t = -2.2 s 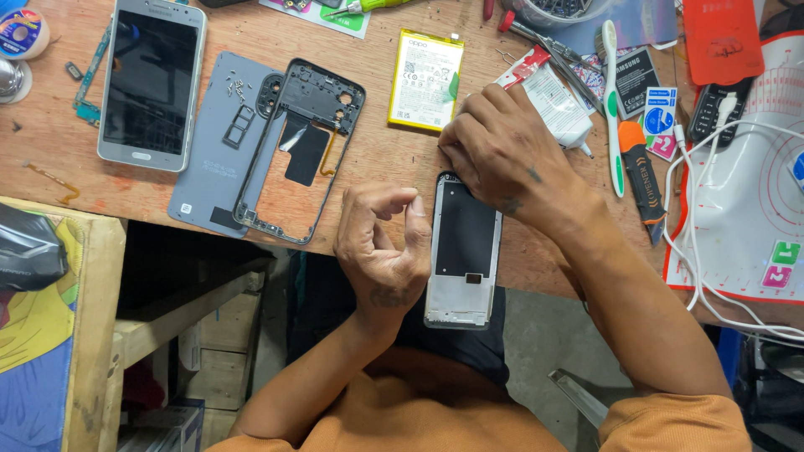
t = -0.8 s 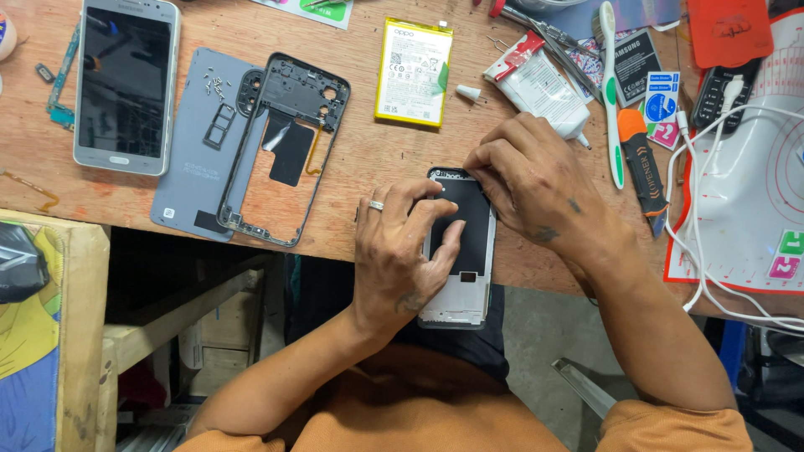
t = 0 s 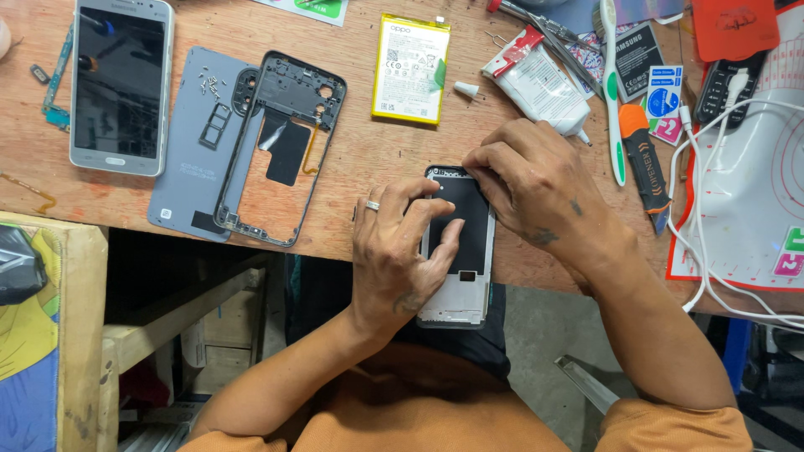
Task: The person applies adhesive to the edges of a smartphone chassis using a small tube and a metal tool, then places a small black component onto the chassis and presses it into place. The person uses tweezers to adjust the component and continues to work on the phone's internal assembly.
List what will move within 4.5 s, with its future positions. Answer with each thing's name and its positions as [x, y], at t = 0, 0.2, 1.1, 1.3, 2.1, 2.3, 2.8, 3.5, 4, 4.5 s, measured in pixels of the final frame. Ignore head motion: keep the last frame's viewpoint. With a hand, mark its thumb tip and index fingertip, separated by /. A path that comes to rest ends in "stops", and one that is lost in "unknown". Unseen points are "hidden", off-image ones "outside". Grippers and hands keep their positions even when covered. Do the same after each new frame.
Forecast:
right hand: [477, 178]/[476, 161] [478, 178]/[476, 161] [470, 172]/[476, 161] [470, 173]/[477, 163] [483, 168]/[476, 154] [480, 174]/[474, 158] [471, 177]/[471, 162] [479, 172]/[477, 157] [528, 150]/[532, 137] [588, 87]/[596, 72]

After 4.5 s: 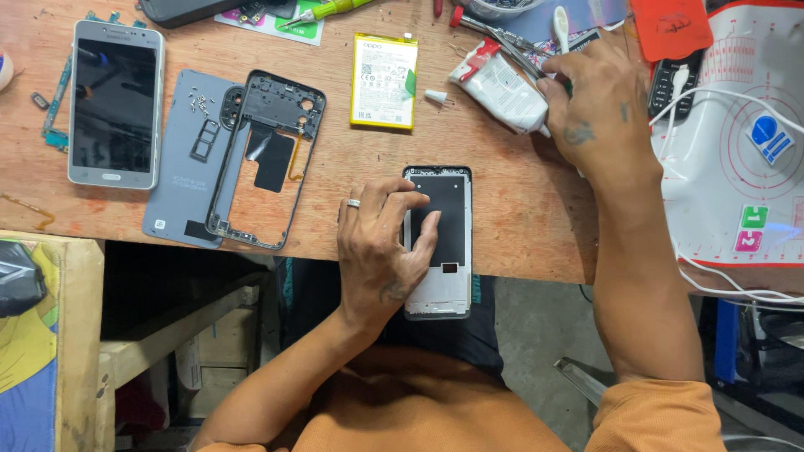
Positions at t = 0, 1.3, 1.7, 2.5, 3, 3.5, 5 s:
metal tweezers: [523, 60] [503, 149] [512, 164] stops
right hand: [547, 88]/[553, 74] [480, 158]/[495, 139] [476, 170]/[493, 156] [472, 170]/[488, 154] stops

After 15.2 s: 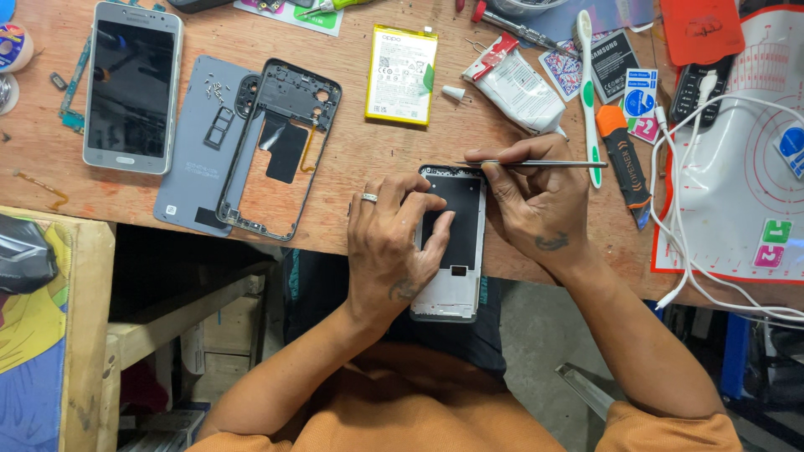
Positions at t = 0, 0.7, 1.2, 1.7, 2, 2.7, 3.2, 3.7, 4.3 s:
left hand: [448, 217]/[437, 205] [448, 217]/[437, 205] [448, 217]/[437, 205] [449, 218]/[437, 206] [448, 217]/[437, 207] [448, 216]/[436, 204] [449, 211]/[446, 160] stops

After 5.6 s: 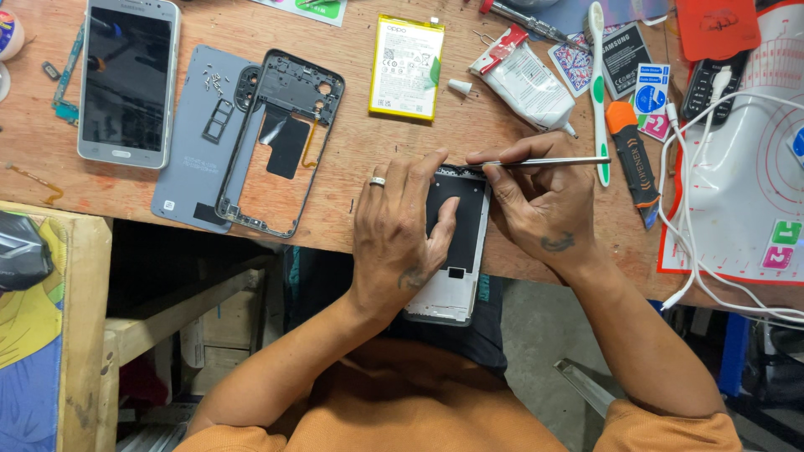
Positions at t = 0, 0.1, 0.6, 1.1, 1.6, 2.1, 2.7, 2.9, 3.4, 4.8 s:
metal tweezers: [534, 162] [539, 156] [527, 176] [532, 169] [549, 149] [548, 146] [549, 178] [549, 182] [549, 188] [546, 202]
left hand: [451, 202]/[440, 147] [449, 200]/[438, 148] [445, 199]/[439, 148] [445, 198]/[439, 150] [459, 192]/[448, 167] [463, 181]/[453, 184] [454, 188]/[442, 194] stops
right hand: [491, 167]/[510, 152] [495, 163]/[514, 148] [486, 179]/[508, 164] [488, 172]/[510, 156] [515, 156]/[530, 144] [516, 156]/[528, 142] [508, 189]/[522, 171] [509, 191]/[524, 173] [506, 194]/[523, 179] [506, 197]/[525, 182]

